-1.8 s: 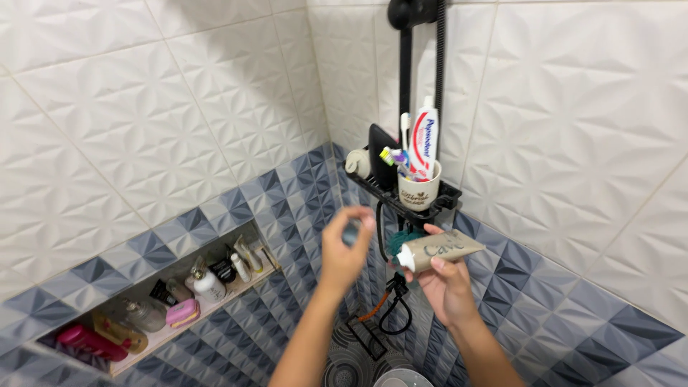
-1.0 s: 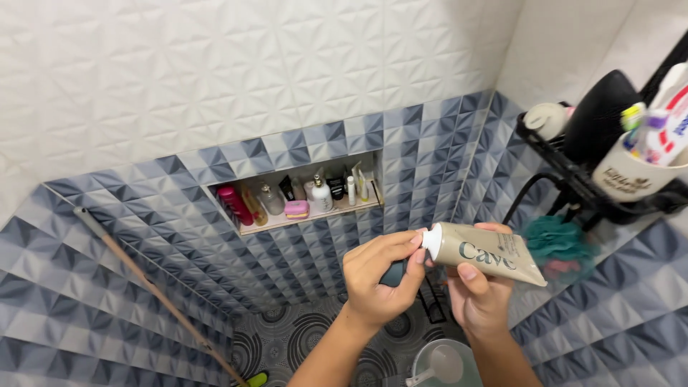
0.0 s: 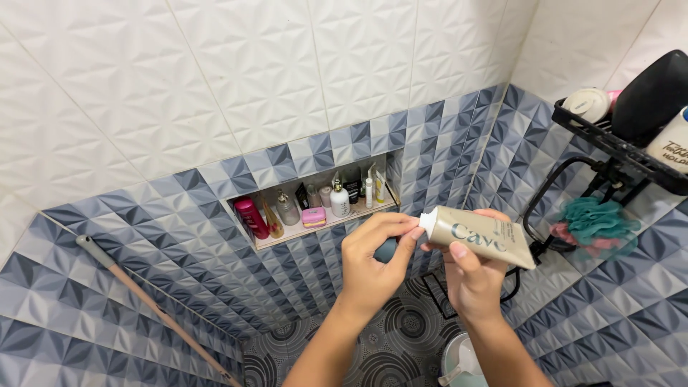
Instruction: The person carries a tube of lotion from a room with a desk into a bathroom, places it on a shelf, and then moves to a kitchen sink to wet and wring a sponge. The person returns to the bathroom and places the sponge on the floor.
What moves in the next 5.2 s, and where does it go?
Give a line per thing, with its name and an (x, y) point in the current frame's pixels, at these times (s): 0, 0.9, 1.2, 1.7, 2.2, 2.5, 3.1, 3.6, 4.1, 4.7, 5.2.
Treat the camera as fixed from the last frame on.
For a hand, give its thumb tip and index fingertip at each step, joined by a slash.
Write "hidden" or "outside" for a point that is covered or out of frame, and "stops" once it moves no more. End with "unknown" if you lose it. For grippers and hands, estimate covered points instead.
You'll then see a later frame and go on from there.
beige Cave lotion tube: (477, 236) (495, 224) (483, 220) (496, 214) (495, 215) (502, 214) (505, 212) (496, 206) (492, 207) (491, 209) (501, 203)
dark teal tube cap: (385, 250) hidden hidden hidden hidden hidden hidden hidden hidden hidden (399, 231)
left hand: (419, 232)/(414, 223) (439, 247)/(432, 243) (434, 258)/(434, 247) (439, 233)/(430, 230) (443, 249)/(434, 249) (444, 234)/(437, 234) (452, 239)/(445, 234) (448, 238)/(443, 239) (446, 243)/(440, 242) (449, 248)/(448, 247) (425, 221)/(425, 225)
right hand: (458, 245)/(476, 211) (474, 233)/(471, 183) (472, 221)/(460, 203) (475, 213)/(478, 191) (480, 214)/(471, 197) (482, 210)/(482, 194) (488, 210)/(483, 193) (475, 204)/(471, 190) (471, 203)/(466, 190) (473, 206)/(463, 195) (509, 184)/(484, 188)

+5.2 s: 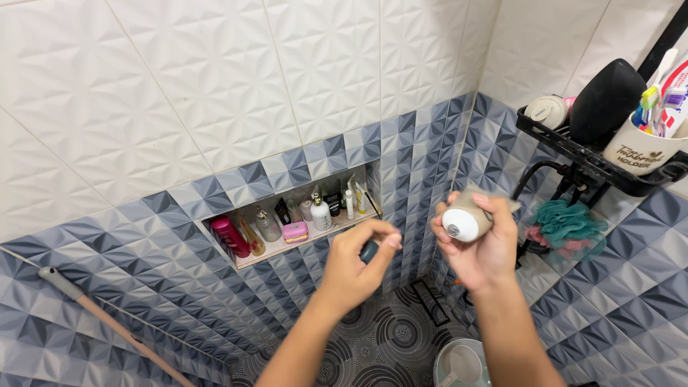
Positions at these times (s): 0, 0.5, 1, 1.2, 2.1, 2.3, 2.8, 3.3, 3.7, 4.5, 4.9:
beige Cave lotion tube: (471, 215) (428, 229) (397, 243) (405, 246) (396, 235) (399, 241) (399, 250) (403, 271) (397, 253) (428, 271) (425, 275)
dark teal tube cap: (369, 250) (393, 273) (361, 265) (372, 263) hidden hidden hidden hidden hidden hidden hidden
left hand: (394, 238)/(395, 243) (437, 284)/(402, 213) (404, 277)/(396, 216) (411, 280)/(409, 209) (394, 255)/(383, 222) (396, 264)/(380, 230) (394, 267)/(379, 239) (408, 293)/(392, 257) (425, 251)/(413, 244) (388, 263)/(389, 258) (389, 266)/(387, 266)
right hand: (477, 196)/(454, 200) (455, 208)/(423, 212) (466, 227)/(472, 191) (422, 269)/(407, 231) (413, 249)/(420, 238) (415, 254)/(422, 243) (422, 265)/(423, 251) (450, 231)/(460, 219) (417, 298)/(413, 231) (439, 297)/(408, 248) (437, 302)/(407, 250)

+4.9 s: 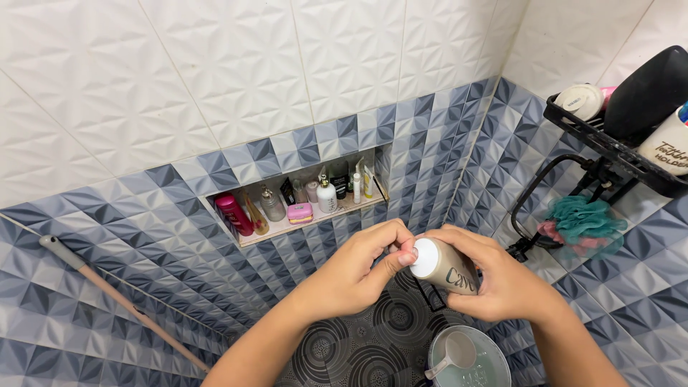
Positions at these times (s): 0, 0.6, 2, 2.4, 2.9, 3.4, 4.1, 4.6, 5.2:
beige Cave lotion tube: (444, 267) (460, 269) outside outside outside outside (461, 346) (419, 305) (439, 288)
dark teal tube cap: hidden hidden hidden hidden outside outside (393, 318) (354, 291) (389, 281)
small foil seal: hidden hidden hidden hidden hidden hidden (446, 338) (397, 301) (435, 275)
left hand: (412, 256)/(408, 255) (414, 272)/(413, 260) outside unknown
right hand: (454, 295)/(426, 240) (475, 300)/(435, 246) outside outside outside outside (441, 374)/(444, 318) (404, 329)/(402, 285) (411, 306)/(422, 265)

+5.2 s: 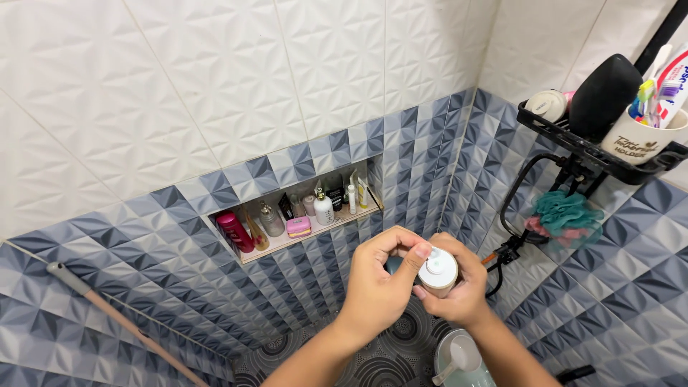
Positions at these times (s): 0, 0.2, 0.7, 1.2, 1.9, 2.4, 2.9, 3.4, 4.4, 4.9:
beige Cave lotion tube: (439, 272) (444, 277) (465, 283) (438, 302) (548, 311) (672, 375) outside hidden hidden hidden
dark teal tube cap: (393, 264) hidden hidden hidden hidden hidden outside hidden hidden hidden
small foil seal: (433, 256) (440, 259) (458, 261) (425, 244) (512, 259) (635, 307) outside hidden hidden hidden
left hand: (427, 248)/(427, 252) (435, 253)/(436, 256) (450, 253)/(455, 258) (416, 240)/(423, 242) (497, 259)/(510, 257) (617, 311)/(629, 307) outside unknown
right hand: (415, 291)/(422, 252) (426, 292)/(431, 252) (453, 314)/(439, 259) (420, 313)/(431, 271) (533, 334)/(519, 270) outside/(639, 322) outside unknown

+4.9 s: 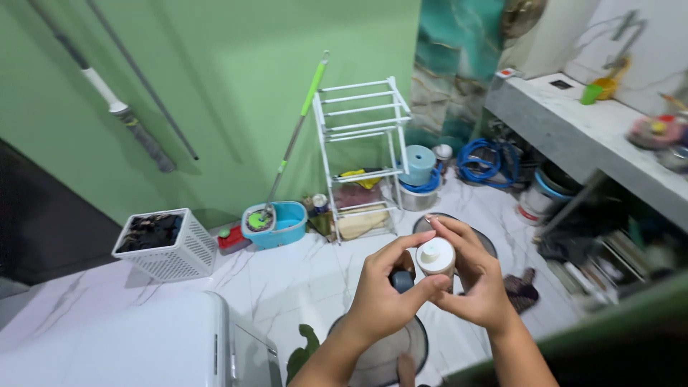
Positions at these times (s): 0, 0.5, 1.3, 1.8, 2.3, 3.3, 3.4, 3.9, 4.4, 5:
beige Cave lotion tube: (436, 261) (337, 132) (255, 130) (210, 95) (185, 198) outside outside outside outside outside
dark teal tube cap: (402, 281) (320, 153) (246, 144) (214, 111) (234, 148) (438, 315) (439, 323) (396, 365) outside outside
small foil seal: (428, 217) (338, 131) hidden hidden hidden hidden hidden hidden hidden hidden
left hand: (444, 283)/(432, 237) (349, 145)/(330, 117) (266, 135)/(249, 123) (224, 98)/(197, 90) (217, 140)/(186, 126) (399, 306)/outside (397, 314)/outside (348, 357)/outside outside outside
right hand: (428, 288)/(433, 226) (354, 132)/(355, 109) (282, 112)/(271, 98) (235, 115)/(235, 137) (170, 178)/(168, 207) outside outside outside outside outside

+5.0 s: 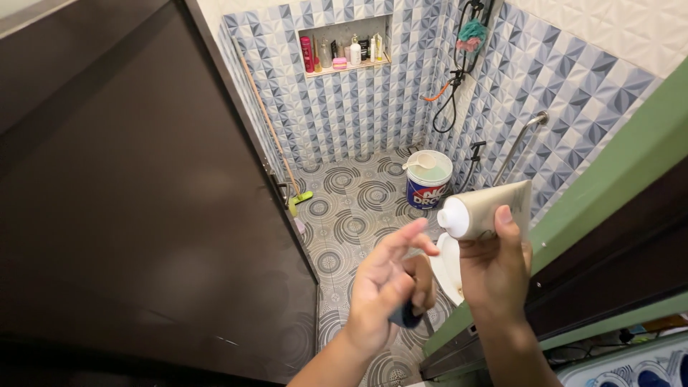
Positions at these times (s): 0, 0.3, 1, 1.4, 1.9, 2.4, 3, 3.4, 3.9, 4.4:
beige Cave lotion tube: (485, 213) (489, 233) (393, 215) (357, 157) (364, 125) (375, 80) (347, 53) (343, 41) (358, 26) (388, 28)
dark teal tube cap: (406, 314) (401, 272) (346, 192) (329, 131) (340, 104) (356, 64) (343, 43) (346, 32) (350, 20) hidden
left hand: (402, 281)/(420, 223) (370, 238)/(375, 197) (339, 190)/(329, 182) (341, 127)/(309, 108) (347, 96)/(341, 90) (361, 54)/(355, 54) (339, 31)/(339, 35) (334, 20)/(332, 23) (348, 8)/(343, 11) (381, 38)/(373, 32)
right hand: (509, 213)/(491, 198) (503, 240)/(511, 207) (387, 227)/(396, 212) (361, 169)/(371, 164) (369, 131)/(377, 124) (376, 89)/(382, 81) (341, 59)/(350, 46) (342, 47)/(348, 41) (367, 27)/(362, 31) (391, 30)/(394, 29)

